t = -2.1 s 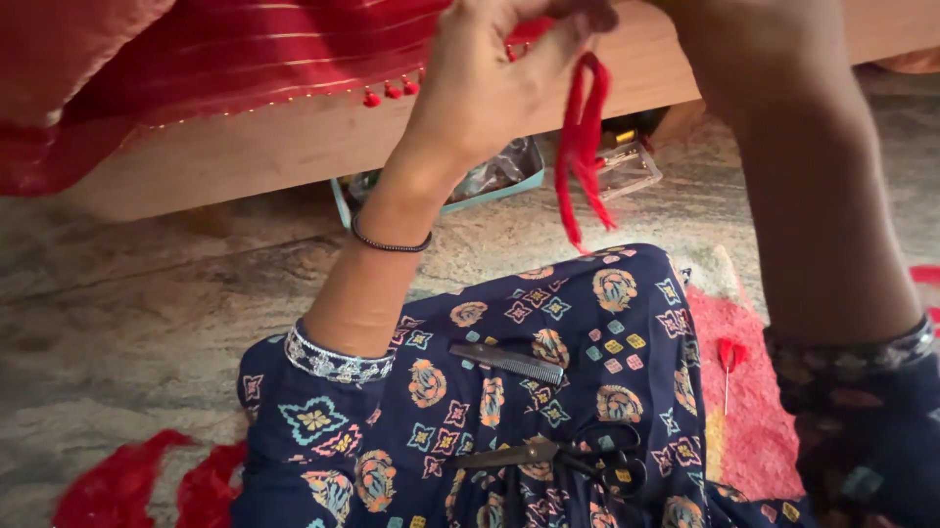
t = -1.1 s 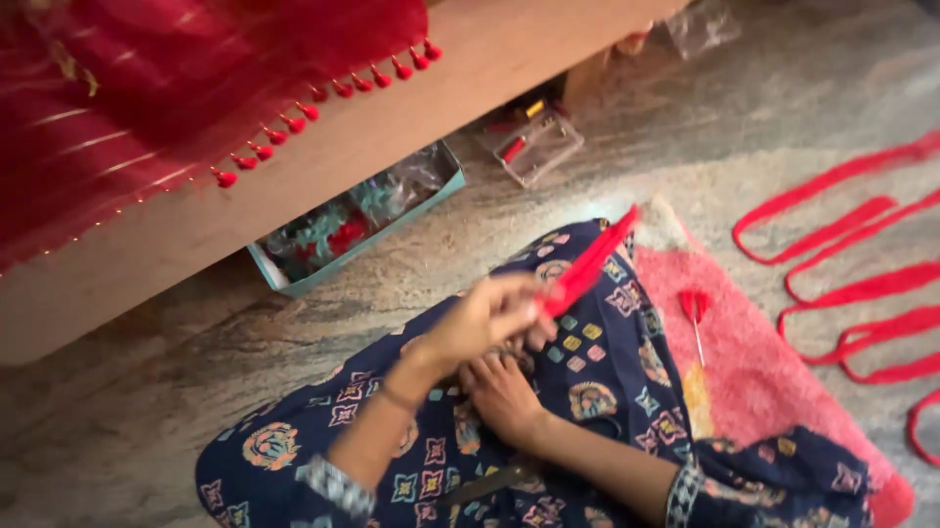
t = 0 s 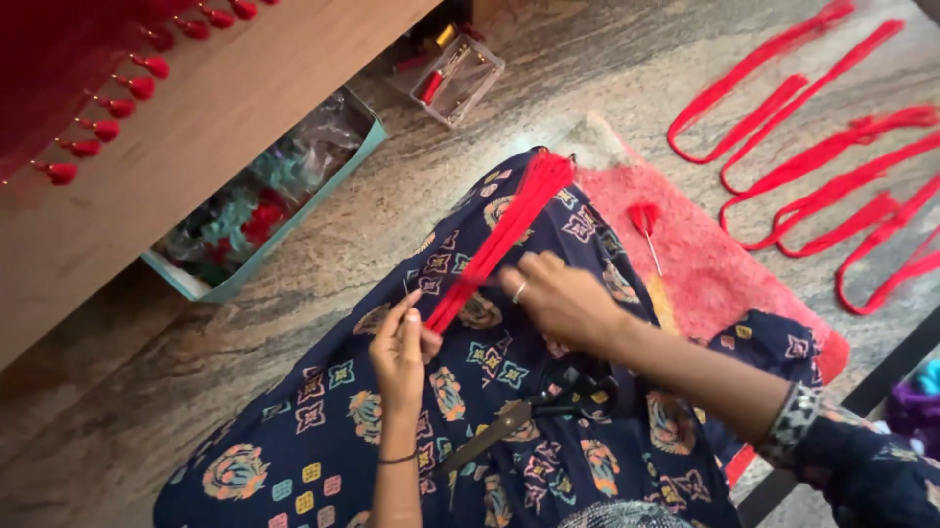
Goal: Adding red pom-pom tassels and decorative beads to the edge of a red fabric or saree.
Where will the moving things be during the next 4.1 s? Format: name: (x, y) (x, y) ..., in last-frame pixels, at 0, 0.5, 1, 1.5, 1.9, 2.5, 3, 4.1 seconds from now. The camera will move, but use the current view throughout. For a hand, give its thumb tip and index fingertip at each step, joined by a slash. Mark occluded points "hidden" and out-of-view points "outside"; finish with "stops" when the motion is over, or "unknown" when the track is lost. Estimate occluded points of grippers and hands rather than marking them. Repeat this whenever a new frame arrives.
red thread bundle with needle: (502, 238) (496, 252) (498, 254) (501, 246) (501, 242) (500, 243) (503, 239) (518, 196)
black comb: (485, 282) (588, 146) (529, 207) (533, 188) (573, 120) (538, 152) (576, 154) (476, 392)
left hand: (414, 316)/(421, 298) (397, 336)/(397, 324) (407, 334)/(403, 327) (417, 332)/(415, 327) (424, 335)/(420, 330) (425, 339)/(423, 344) (425, 337)/(424, 347) (375, 257)/(371, 247)
right hand: (540, 283)/(529, 262) (603, 194)/(599, 185) (559, 237)/(557, 220) (588, 209)/(584, 195) (593, 165)/(590, 155) (579, 170)/(582, 162) (604, 176)/(603, 170) (384, 231)/(377, 225)

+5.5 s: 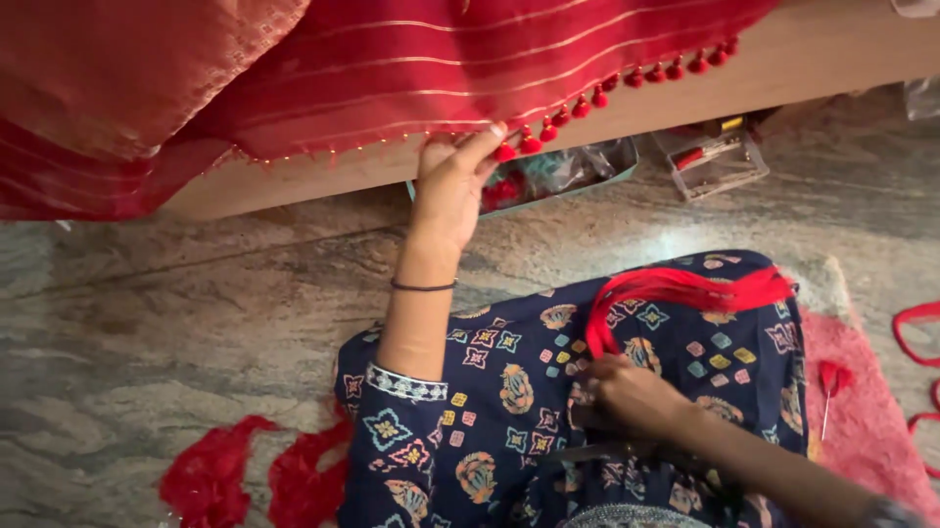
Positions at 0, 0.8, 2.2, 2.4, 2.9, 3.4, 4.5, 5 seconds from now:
black comb: (609, 419) (664, 422) stops
black-handled scissors: (624, 450) (659, 444) (650, 200) (644, 198) (644, 194) (662, 199) (655, 202) (648, 207)
red saree with tassels: (374, 73) (389, 71) (358, 69) (358, 65) stops
left hand: (495, 130)/(494, 120) (511, 131)/(518, 125) (473, 166)/(476, 141) (471, 163)/(475, 152) (481, 159)/(477, 136) (488, 158)/(489, 152) stops
right hand: (605, 410)/(597, 396) (712, 468)/(712, 453) (704, 249)/(690, 204) (702, 246)/(688, 194) (687, 242)/(677, 192) (705, 253)/(699, 208) (703, 250)/(695, 208) (690, 258)/(708, 238)

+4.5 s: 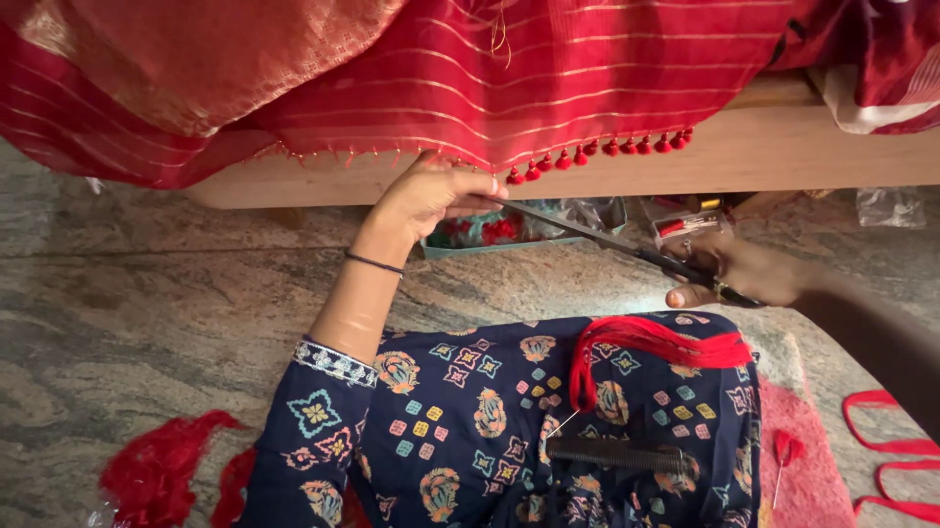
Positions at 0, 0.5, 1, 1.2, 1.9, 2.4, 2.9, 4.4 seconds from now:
right hand: (671, 300)/(668, 263) (658, 305)/(677, 291) (654, 299)/(661, 262) (661, 301)/(686, 281) (662, 292)/(661, 247) (685, 303)/(697, 271) (661, 301)/(684, 280) (674, 304)/(672, 275)

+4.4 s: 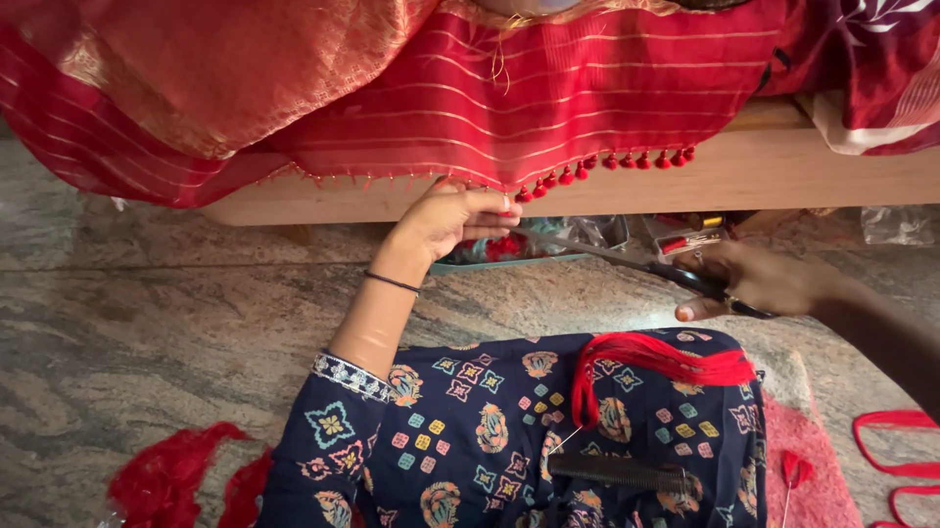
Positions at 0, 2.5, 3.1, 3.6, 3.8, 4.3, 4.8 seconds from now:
black-handled scissors: (649, 267) hidden hidden hidden hidden (592, 515) (592, 515)
red saree with tassels: (397, 106) (389, 115) (385, 92) (392, 100) (384, 96) (376, 105) (401, 102)
left hand: (506, 201)/(512, 201) (497, 228)/(512, 233) (509, 232)/(530, 243) (506, 247)/(510, 254) (480, 190)/(475, 203) (524, 214)/(523, 210) (519, 208)/(513, 198)

